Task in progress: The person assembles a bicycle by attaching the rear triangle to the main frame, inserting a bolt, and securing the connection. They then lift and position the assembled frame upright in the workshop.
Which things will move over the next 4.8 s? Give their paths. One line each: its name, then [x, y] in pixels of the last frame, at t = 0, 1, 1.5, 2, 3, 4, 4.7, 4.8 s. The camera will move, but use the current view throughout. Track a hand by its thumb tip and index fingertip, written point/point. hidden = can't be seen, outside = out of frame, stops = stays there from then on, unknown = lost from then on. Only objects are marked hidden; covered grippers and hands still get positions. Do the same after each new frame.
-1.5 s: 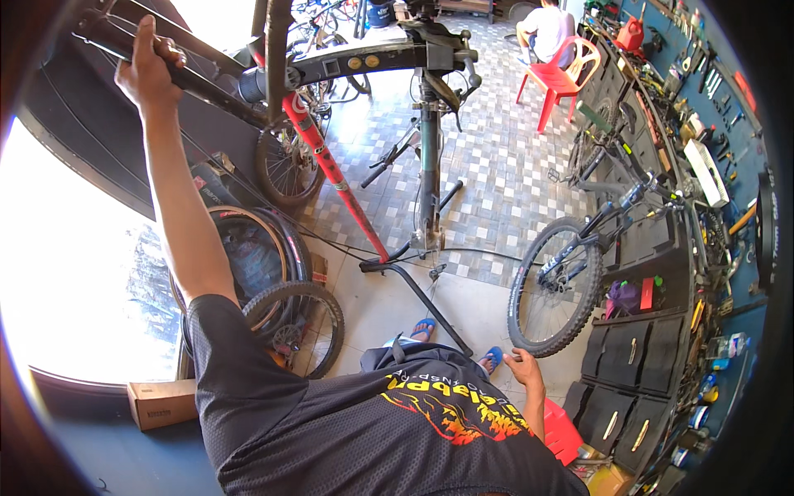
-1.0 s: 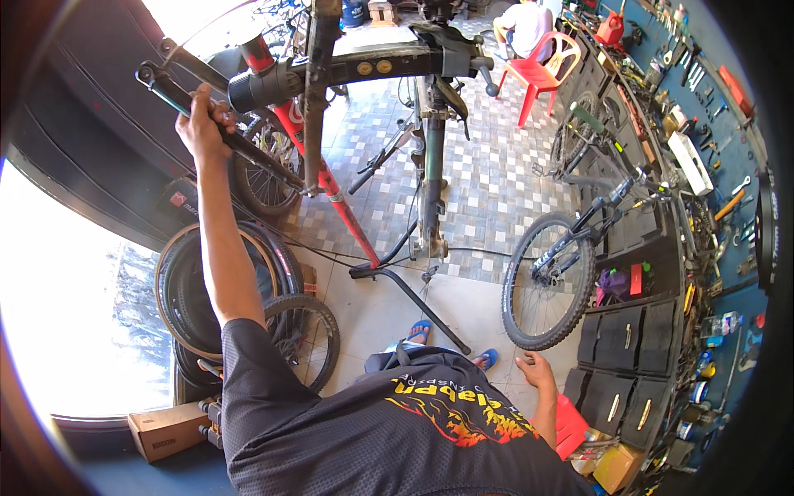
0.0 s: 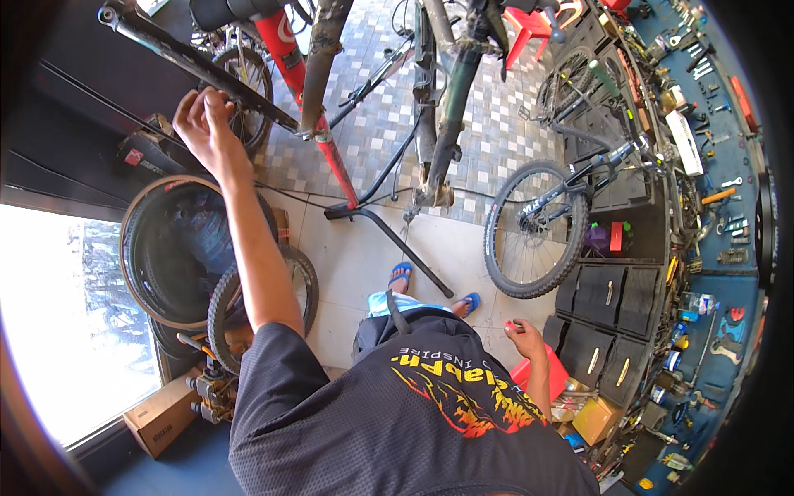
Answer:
left hand: [212, 96]/[199, 95] [432, 213]/[417, 187] [428, 210]/[419, 192] [424, 212]/[417, 192] [441, 216]/[438, 207] [400, 251]/[392, 251] [486, 262]/[473, 257] [504, 257]/[501, 241]
right hand: [505, 330]/[515, 321] [510, 353]/[519, 346] [509, 349]/[518, 342] [508, 350]/[517, 344] [499, 354]/[508, 347] [503, 342]/[503, 347] [520, 349]/[520, 350] [540, 337]/[541, 332]

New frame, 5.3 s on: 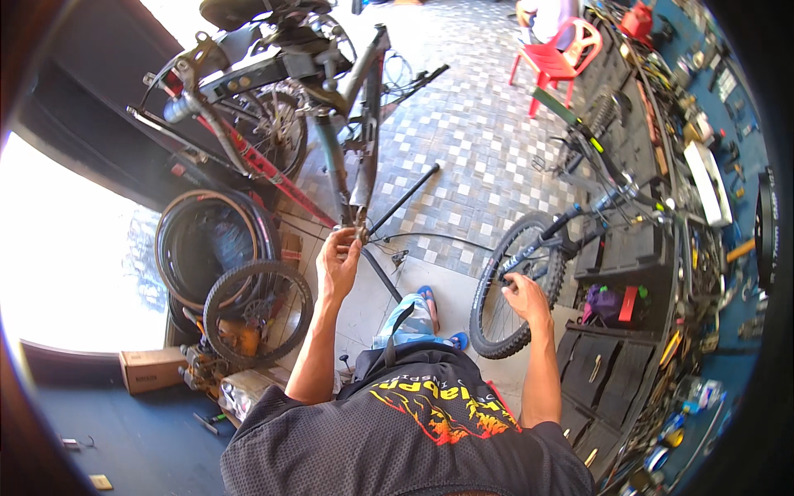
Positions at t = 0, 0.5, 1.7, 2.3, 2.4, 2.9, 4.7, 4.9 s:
dark bicycle main frame with saddle: [341, 143] [341, 143] [329, 131] [294, 125] [293, 124] [290, 149] [280, 189] [278, 195]
black rear triangle: [198, 118] [198, 118] [176, 91] [220, 57] [220, 58] [198, 85] [176, 150] [182, 148]
red and black repair stand: [273, 176] [273, 176] [254, 156] [245, 122] [247, 122] [235, 146] [204, 192] [202, 194]
left hand: [360, 243]/[353, 230] [250, 167]/[227, 161] [283, 155]/[248, 152] [229, 117]/[216, 115] [230, 118]/[218, 115] [222, 171]/[204, 169] [237, 258]/[221, 251] [236, 244]/[215, 256]
right hand: [506, 291]/[509, 279] [434, 140]/[430, 126] [356, 91]/[344, 80] [336, 97]/[324, 88] [337, 98]/[324, 86] [328, 108]/[312, 95] [277, 111]/[265, 111] [278, 113]/[264, 111]

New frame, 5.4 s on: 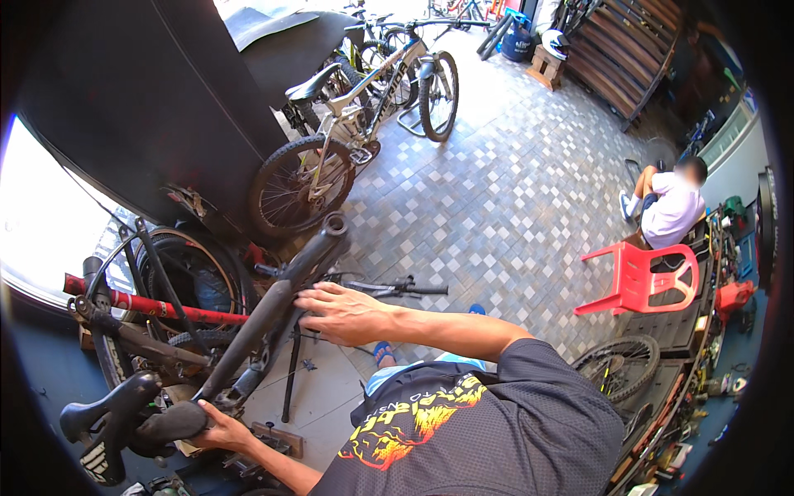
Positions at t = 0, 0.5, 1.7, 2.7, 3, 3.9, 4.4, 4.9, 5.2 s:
dark bicycle main frame with saddle: [254, 332] [236, 345] [269, 350] stops
left hand: [201, 402]/[179, 420] [349, 247]/[324, 235] [459, 137]/[456, 120] [503, 84]/[494, 83] [501, 77]/[494, 76] [479, 63]/[475, 70] [490, 57]/[489, 64] [498, 59]/[499, 65] [501, 62]/[501, 68]
right hand: [327, 331]/[302, 319] [533, 251]/[528, 246] [518, 118]/[513, 116] [527, 58]/[523, 56] [515, 42]/[510, 41] [475, 16]/[471, 17] [461, 9]/[456, 10] stops

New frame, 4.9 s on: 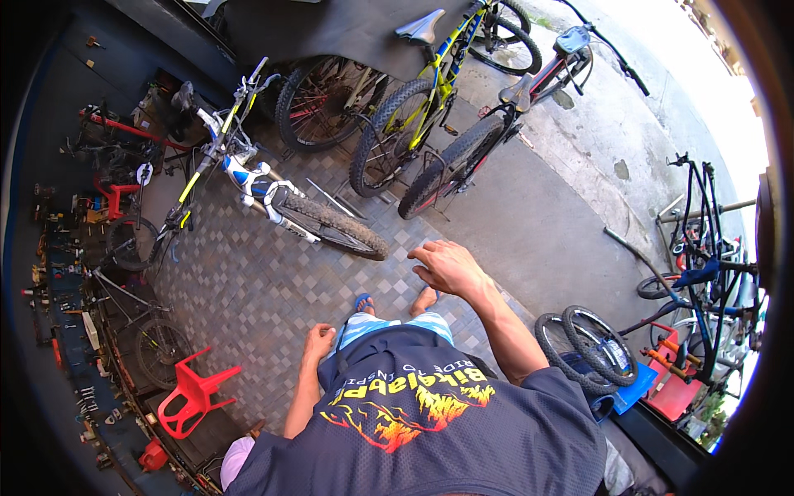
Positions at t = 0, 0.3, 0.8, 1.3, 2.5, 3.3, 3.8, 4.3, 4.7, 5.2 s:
left hand: [334, 329]/[330, 327] [326, 331]/[322, 329] [303, 355]/[299, 357] [281, 385]/[285, 392] [211, 314]/[213, 310] [136, 281]/[137, 279] [138, 283]/[140, 283] [121, 260]/[122, 259] [122, 243]/[124, 244] [117, 238]/[120, 240]
right hand: [418, 271]/[416, 257] [397, 274]/[397, 262] [303, 314]/[304, 304] [220, 350]/[216, 339] [182, 271]/[184, 264] [139, 249]/[142, 247] [118, 236]/[119, 234] [106, 231]/[107, 230] [107, 211]/[108, 211] [101, 203]/[101, 204]

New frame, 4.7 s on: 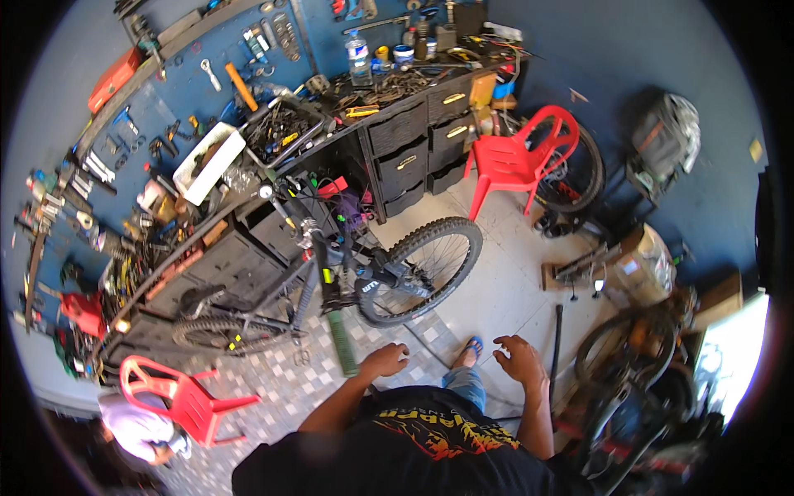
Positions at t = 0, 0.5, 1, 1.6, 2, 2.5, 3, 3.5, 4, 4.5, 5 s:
black mountain bike with green grips: [304, 283] [304, 283] [304, 283] [304, 291] [305, 292] [321, 316] [331, 328] [333, 344] [327, 391] [320, 445] [317, 483]
left hand: [407, 363]/[405, 354] [422, 343]/[416, 338] [335, 419]/[331, 418] [276, 386]/[274, 379] [212, 328]/[213, 327] [199, 309]/[197, 315] [204, 332]/[206, 337] [210, 361]/[216, 366] [198, 382]/[201, 377] [193, 404]/[191, 386] [211, 442]/[213, 422]
right hand: [497, 354]/[498, 343] [529, 271]/[525, 261] [382, 259]/[378, 248] [328, 290]/[321, 264] [349, 298]/[331, 276] [358, 330]/[361, 297] [348, 377]/[365, 385] [340, 391]/[339, 395] [308, 469]/[307, 472] outside outside

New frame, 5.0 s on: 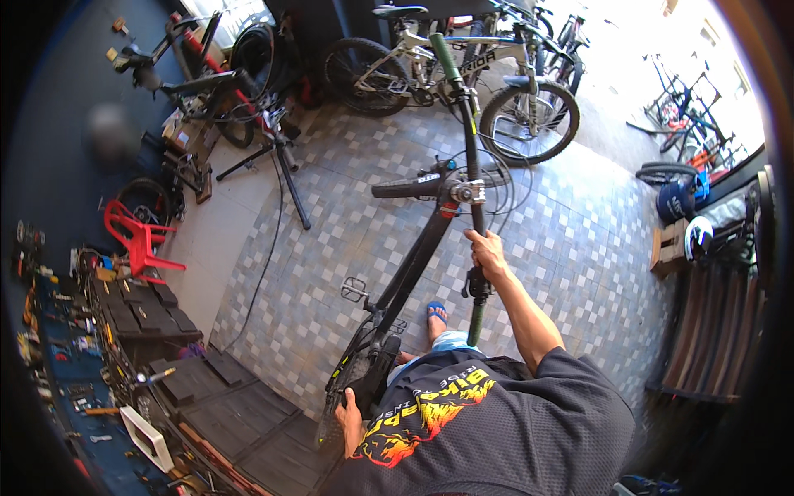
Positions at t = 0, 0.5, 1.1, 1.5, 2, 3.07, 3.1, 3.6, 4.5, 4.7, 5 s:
black mountain bike with green grips: [409, 273] [478, 248] [500, 232] [489, 204] [427, 160] [385, 118] [386, 117] [397, 80] [415, 65] stops
left hand: [348, 386]/[345, 397] [369, 307]/[354, 320] [414, 204]/[398, 215] [415, 139]/[400, 157] [363, 95]/[351, 110] [315, 80]/[309, 88] [314, 79]/[308, 87] [320, 60]/[315, 69] [345, 46]/[336, 55] stops
right hand: [466, 231]/[473, 238] [566, 267]/[569, 275] [577, 310]/[574, 319] [569, 297]/[566, 309] [498, 259]/[501, 270] [432, 162]/[435, 168] [431, 159]/[434, 166] [459, 84]/[472, 93] [488, 53]/[499, 55] stops

